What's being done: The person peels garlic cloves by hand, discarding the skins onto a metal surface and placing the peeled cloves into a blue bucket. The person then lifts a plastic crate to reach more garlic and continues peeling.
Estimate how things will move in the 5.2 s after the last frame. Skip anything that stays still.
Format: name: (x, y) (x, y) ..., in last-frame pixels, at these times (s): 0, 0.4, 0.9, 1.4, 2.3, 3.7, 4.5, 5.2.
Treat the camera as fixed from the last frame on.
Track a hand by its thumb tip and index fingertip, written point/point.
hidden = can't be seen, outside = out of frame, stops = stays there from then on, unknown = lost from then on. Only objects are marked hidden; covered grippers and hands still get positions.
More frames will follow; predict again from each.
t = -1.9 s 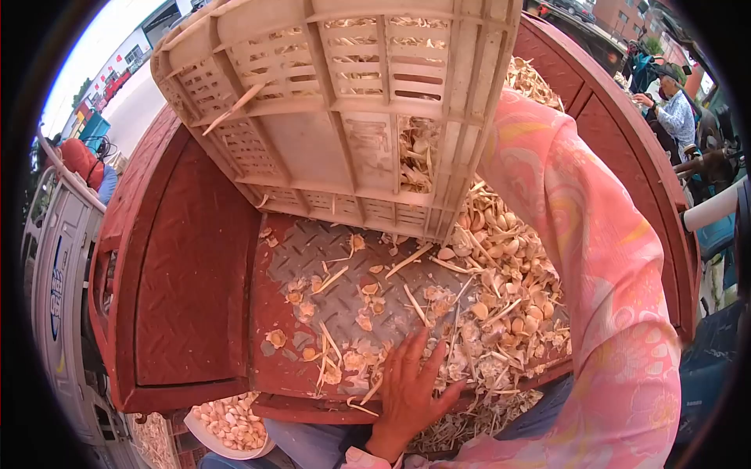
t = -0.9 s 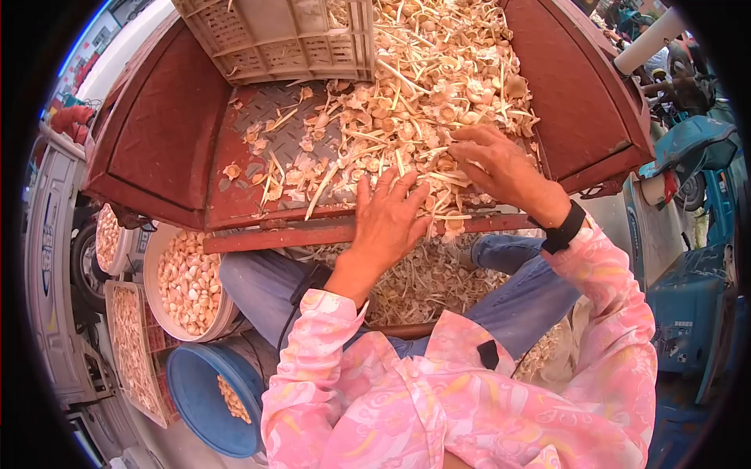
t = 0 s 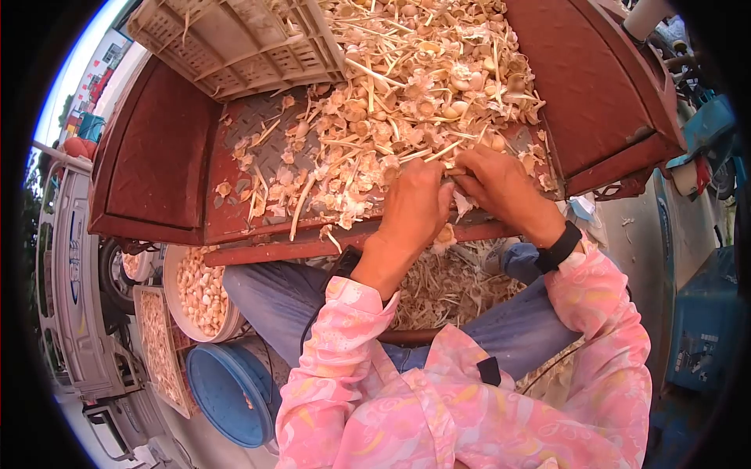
handful of garlic cloves: hidden hidden hidden hidden hidden (344, 234) (393, 177) (411, 178)
left hand: (450, 184)/(445, 171) (450, 175)/(445, 171) (427, 188)/(431, 168) (442, 162)/(443, 148) (379, 178)/(379, 170) (321, 212)/(340, 212) (398, 189)/(398, 171) (414, 178)/(417, 167)
right hand: (464, 177)/(466, 165) (461, 183)/(467, 175) (477, 164)/(471, 164) (470, 158)/(467, 158) (437, 165)/(430, 160) (411, 148)/(409, 136) (410, 168)/(418, 167) (419, 143)/(428, 165)

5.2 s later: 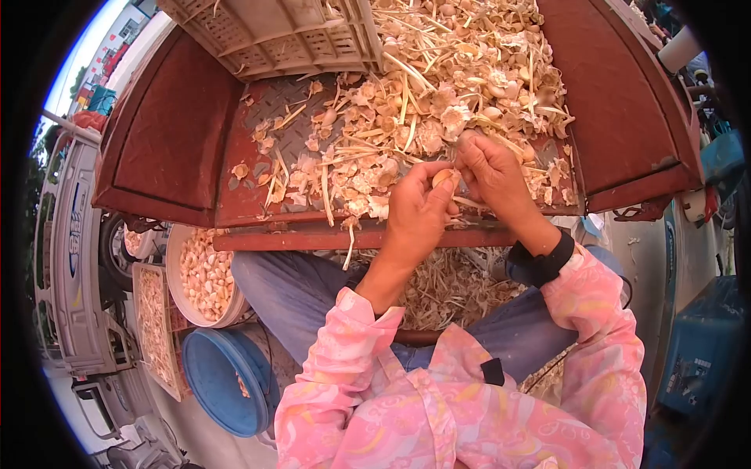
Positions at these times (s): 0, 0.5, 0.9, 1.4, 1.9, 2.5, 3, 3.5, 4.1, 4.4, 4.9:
handful of garlic cloves: (444, 179) (424, 193) (405, 170) (450, 202) (436, 204) (445, 194) (470, 223) (352, 245) (223, 269) hidden hidden
left hand: (448, 179)/(449, 169) (416, 174)/(424, 172) (418, 157)/(426, 148) (440, 171)/(452, 180) (421, 172)/(436, 175) (425, 166)/(442, 163) (464, 201)/(484, 207) outside (199, 262)/(209, 246) (192, 249)/(184, 243) (348, 195)/(370, 189)
right hand: (456, 145)/(461, 168) (481, 198)/(494, 195) (476, 162)/(482, 152) (474, 195)/(483, 187) (475, 153)/(470, 143) (465, 175)/(464, 159) (501, 158)/(498, 164) (496, 172)/(502, 164) (483, 169)/(480, 156) (512, 137)/(512, 131) (512, 161)/(514, 142)

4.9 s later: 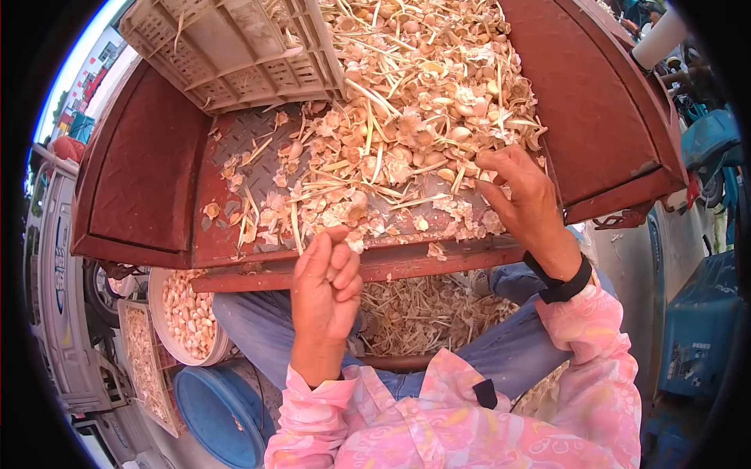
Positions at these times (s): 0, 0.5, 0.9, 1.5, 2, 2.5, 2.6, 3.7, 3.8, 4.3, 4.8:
large garlic clove: hidden (446, 205) (443, 216) (421, 214) (372, 256) (282, 334) (251, 361) (466, 284) (522, 411) (465, 310) (431, 254)
left hand: (316, 236)/(338, 227) (265, 265)/(253, 242) (442, 222)/(432, 214) (403, 210)/(424, 216) outside outside (215, 374)/(251, 359) (453, 274)/(476, 252) (500, 417)/(533, 398) outside (424, 242)/(438, 226)
right hand: (484, 184)/(484, 165) (452, 215)/(445, 184) (441, 232)/(434, 198) (443, 222)/(434, 198) (449, 215)/(439, 201) (440, 211)/(427, 186) (444, 195)/(428, 177) (496, 177)/(495, 157) (487, 186)/(483, 161) (475, 175)/(479, 162) (465, 185)/(465, 171)

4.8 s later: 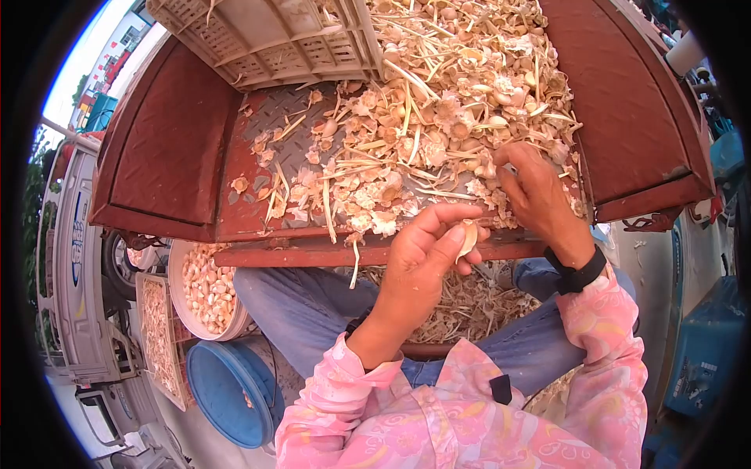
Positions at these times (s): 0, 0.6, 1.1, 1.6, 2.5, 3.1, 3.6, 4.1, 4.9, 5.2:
large garlic clove: (467, 238) (460, 207) (456, 189) (452, 223) (419, 226) hidden hidden hidden hidden hidden
left hand: (461, 226)/(475, 211) (474, 190)/(459, 173) (481, 176)/(471, 181) (448, 184)/(468, 198) (382, 194)/(420, 194) (151, 286)/(162, 278) (209, 359)/(206, 358) (467, 204)/(457, 181) (390, 266)/(425, 266) (314, 305)/(335, 296)
right hand: (501, 173)/(503, 159) (486, 187)/(485, 168) (483, 186)/(474, 152) (490, 186)/(493, 183) (450, 239)/(453, 222) (177, 285)/(178, 260) (465, 195)/(457, 179) (474, 214)/(476, 202) (404, 317)/(405, 301) (476, 330)/(482, 325)

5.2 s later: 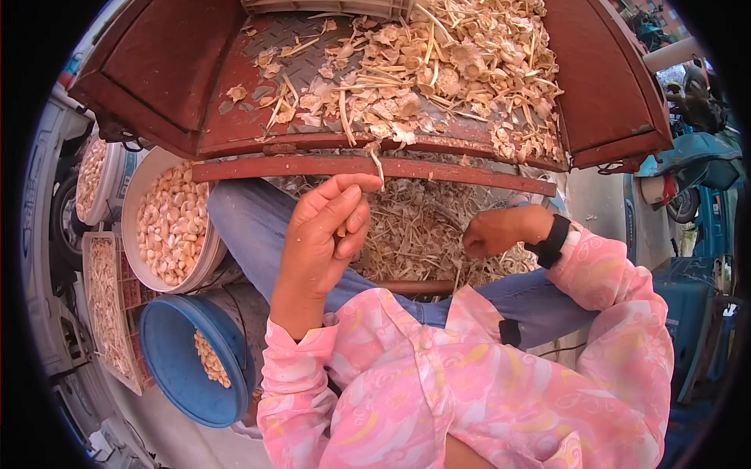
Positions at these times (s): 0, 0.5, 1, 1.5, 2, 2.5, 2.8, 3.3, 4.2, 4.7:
left hand: (353, 189)/(377, 181) (343, 176)/(358, 177) (334, 205)/(346, 194) (153, 249)/(152, 238) (166, 230)/(163, 218) (469, 104)/(482, 112) (472, 93)/(474, 92) (494, 96)/(499, 103) (132, 209)/(138, 211) (470, 75)/(472, 87)
right hand: (476, 254)/(478, 252) (466, 223)/(466, 218) (473, 219)/(469, 208) (491, 118)/(480, 93) (486, 108)/(484, 99) (512, 86)/(511, 70) (497, 68)/(491, 53) (494, 107)/(489, 99) (482, 84)/(479, 73) (479, 90)/(476, 80)

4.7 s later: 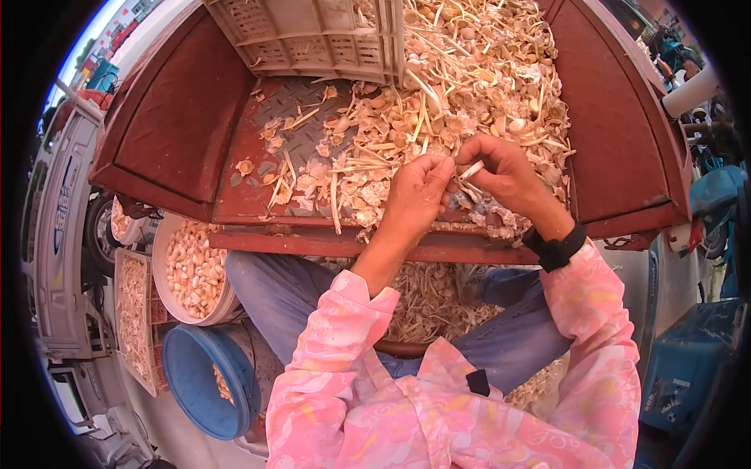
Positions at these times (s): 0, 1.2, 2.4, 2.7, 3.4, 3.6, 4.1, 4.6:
garlic piece with stem: (462, 176) (456, 208) (446, 237) (293, 241) hidden hidden hidden hidden
pale garlic clove: hidden hidden hidden hidden hidden hidden (481, 156) (467, 191)
left hand: (451, 159)/(458, 167) (452, 207)/(466, 221) (462, 242)/(460, 242) (301, 236)/(315, 225) (175, 251)/(191, 238) (167, 324)/(170, 315) (317, 246)/(317, 218) (465, 192)/(462, 179)
right hand: (463, 173)/(459, 162) (458, 193)/(454, 190) (459, 211)/(472, 215) (461, 210)/(479, 221) (501, 181)/(503, 181) (519, 160)/(519, 156) (486, 168)/(484, 151) (481, 202)/(477, 183)

